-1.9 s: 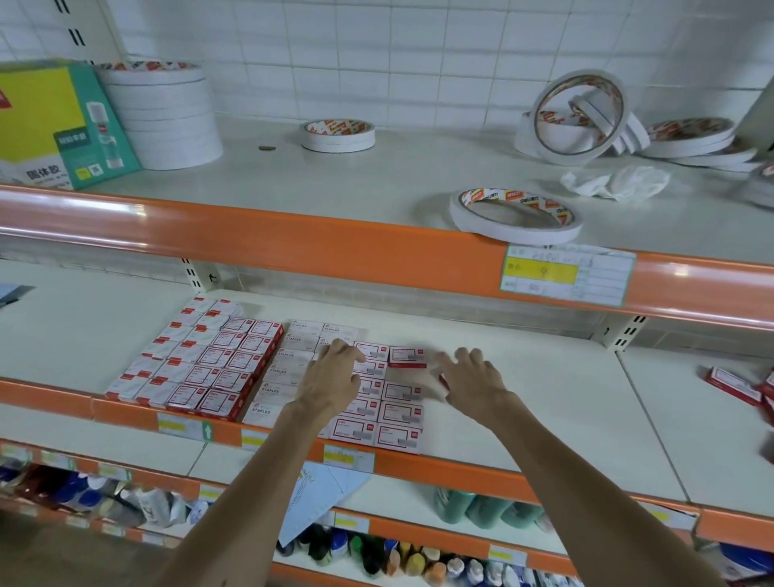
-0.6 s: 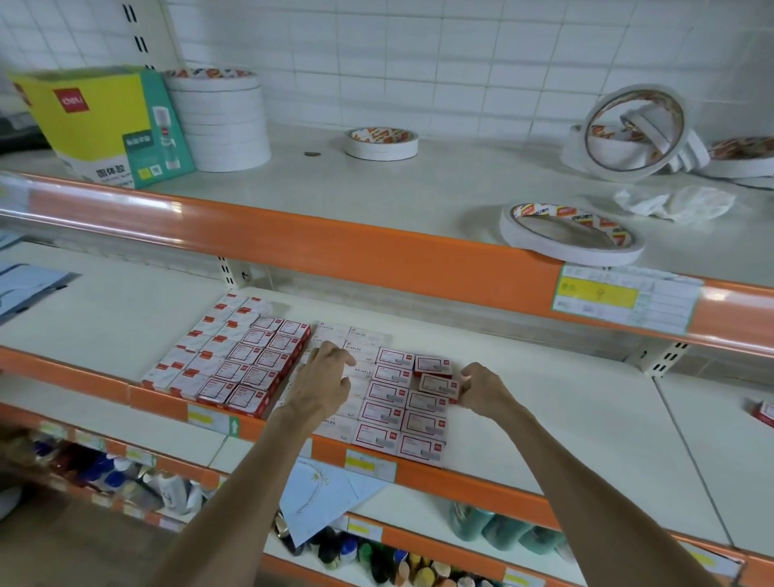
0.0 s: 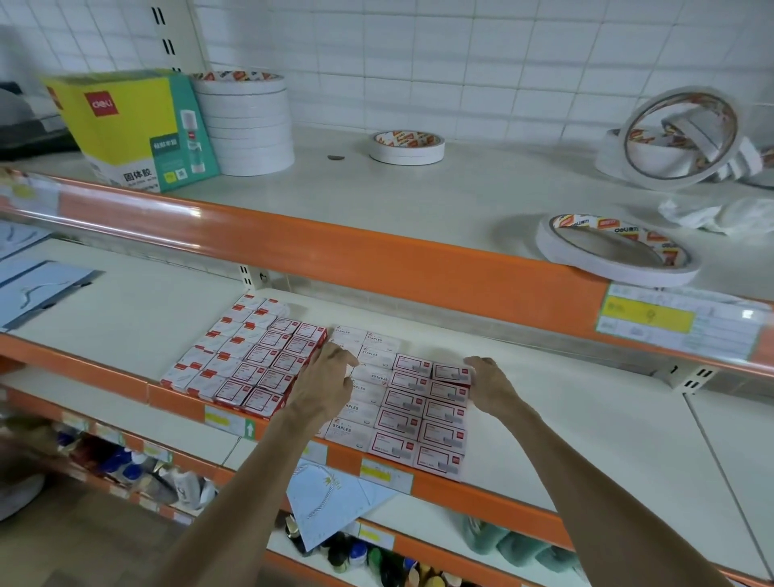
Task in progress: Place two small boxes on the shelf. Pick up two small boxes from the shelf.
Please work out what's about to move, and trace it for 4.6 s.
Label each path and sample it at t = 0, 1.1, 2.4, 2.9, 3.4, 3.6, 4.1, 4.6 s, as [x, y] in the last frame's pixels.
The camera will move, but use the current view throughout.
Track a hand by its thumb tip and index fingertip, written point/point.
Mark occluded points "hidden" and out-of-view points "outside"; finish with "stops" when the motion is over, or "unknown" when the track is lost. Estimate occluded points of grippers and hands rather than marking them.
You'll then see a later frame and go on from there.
small red and white staple box: hidden outside outside outside [608, 576] [486, 581] [358, 511] [396, 386]
small red and white staple box: hidden outside outside outside [704, 524] [607, 515] [487, 469] [464, 382]
left hand: [348, 375]/[356, 357] outside outside outside outside/[577, 539] outside/[457, 546] [343, 520]/[339, 473] [383, 393]/[387, 358]
right hand: [478, 388]/[469, 359] outside outside outside [741, 544]/[717, 513] [635, 536]/[615, 503] [501, 482]/[497, 457] [471, 387]/[473, 373]

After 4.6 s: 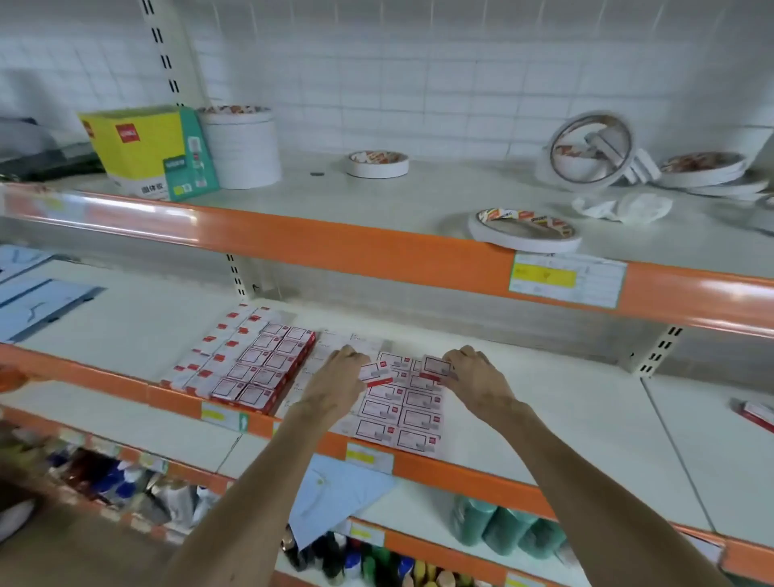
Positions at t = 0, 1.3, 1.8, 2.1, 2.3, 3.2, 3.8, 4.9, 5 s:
small red and white staple box: [376, 373] [406, 348] [404, 347] stops
small red and white staple box: [438, 369] [431, 353] stops
left hand: [365, 379]/[368, 349] [386, 343]/[407, 337] [382, 356]/[405, 335] [383, 343]/[401, 324] [396, 338]/[410, 322] [409, 363]/[435, 339] [684, 453]/[678, 401] outside outside
right hand: [444, 373]/[446, 361] [450, 351]/[441, 352] [454, 359]/[436, 347] [482, 377]/[472, 340] [543, 403]/[535, 364] [637, 481]/[632, 437] outside outside outside

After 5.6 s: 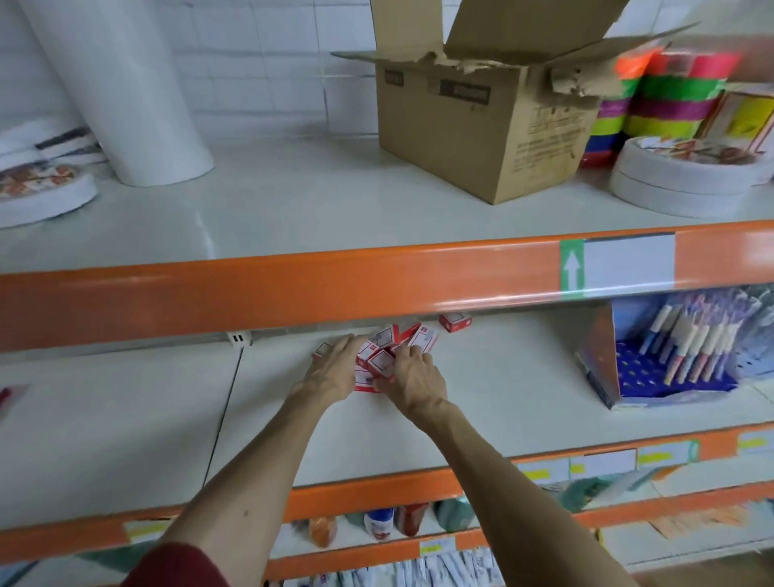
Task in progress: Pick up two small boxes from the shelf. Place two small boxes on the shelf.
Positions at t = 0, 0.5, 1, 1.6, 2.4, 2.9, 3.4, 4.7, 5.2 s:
short red and white box: [366, 351] [349, 369] [179, 423] outside outside outside outside hidden hidden
short red and white box: [382, 363] [381, 369] [257, 396] outside outside outside outside hidden hidden
left hand: [342, 370]/[366, 332] [350, 384]/[348, 355] [183, 440]/[166, 413] outside outside outside outside outside outside
right hand: [374, 378]/[400, 355] [400, 368]/[399, 354] [258, 409]/[265, 383] outside outside outside outside outside outside

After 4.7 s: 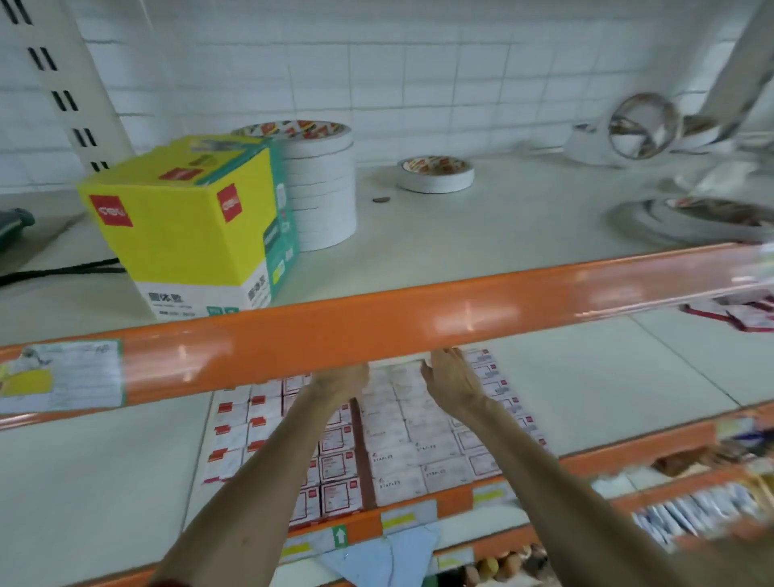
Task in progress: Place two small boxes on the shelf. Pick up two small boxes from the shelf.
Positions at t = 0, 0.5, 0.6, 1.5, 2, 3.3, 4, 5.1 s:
small red and white staple box: [758, 328] [758, 328] [758, 328] [758, 328] [758, 328] [760, 330] [765, 333] [758, 365]
small red and white staple box: outside outside outside outside outside outside outside [773, 342]
left hand: [365, 359]/[360, 356] [727, 472]/[724, 454] outside outside outside [768, 333]/[750, 314] outside/[758, 322] [772, 372]/[746, 355]
right hand: [429, 365]/[432, 356] outside outside outside outside outside outside outside

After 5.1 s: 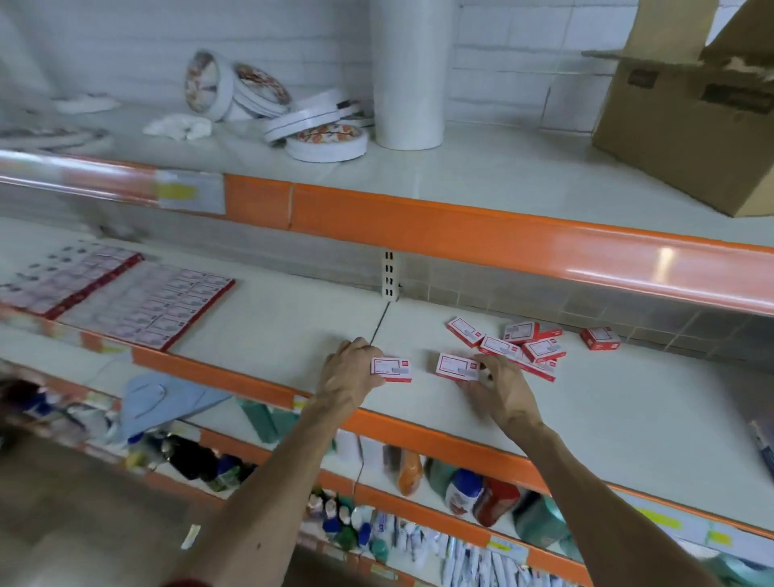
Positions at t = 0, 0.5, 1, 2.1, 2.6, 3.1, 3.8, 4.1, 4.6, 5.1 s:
small red and white staple box: [391, 369] [126, 388] [77, 367] [118, 332] [110, 334] [104, 329] stops
small red and white staple box: [457, 368] [209, 368] [141, 353] [136, 334] [115, 335] [104, 329] stops
left hand: [382, 376]/[382, 354] [146, 397]/[147, 369] [107, 375]/[114, 350] [160, 353]/[178, 335] [162, 351]/[178, 333] [192, 355]/[210, 326] [485, 485]/[494, 460] [490, 422]/[496, 401] [446, 338]/[465, 326] [439, 332]/[469, 312]
right hand: [471, 377]/[475, 359] [250, 379]/[259, 356] [202, 362]/[206, 342] [214, 359]/[225, 344] [210, 357]/[214, 344] [221, 361]/[237, 332] outside [562, 492]/[590, 482] [550, 387]/[571, 372] [542, 361]/[554, 345]

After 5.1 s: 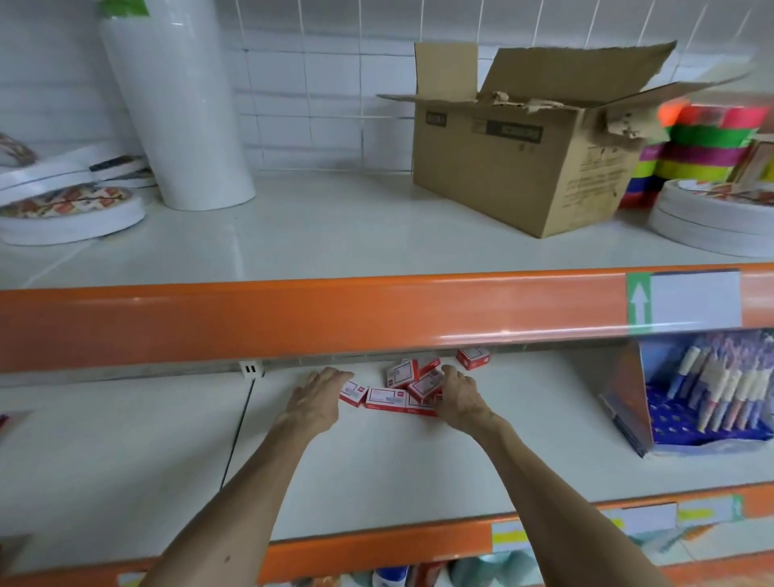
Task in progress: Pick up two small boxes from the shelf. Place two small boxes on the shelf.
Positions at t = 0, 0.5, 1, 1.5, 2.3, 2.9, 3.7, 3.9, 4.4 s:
small red and white staple box: [352, 392] [350, 403] [314, 429] [32, 566] outside outside outside stops
small red and white staple box: [426, 385] [425, 396] [405, 413] [188, 491] outside outside outside outside outside
left hand: [322, 400]/[350, 366] [339, 413]/[341, 395] [304, 436]/[307, 410] outside/[6, 544] outside outside outside outside outside
right hand: [434, 398]/[441, 377] [443, 401]/[434, 379] [419, 422]/[415, 394] [200, 504]/[210, 470] outside outside/[18, 442] outside/[13, 501] [9, 519]/[19, 504] outside

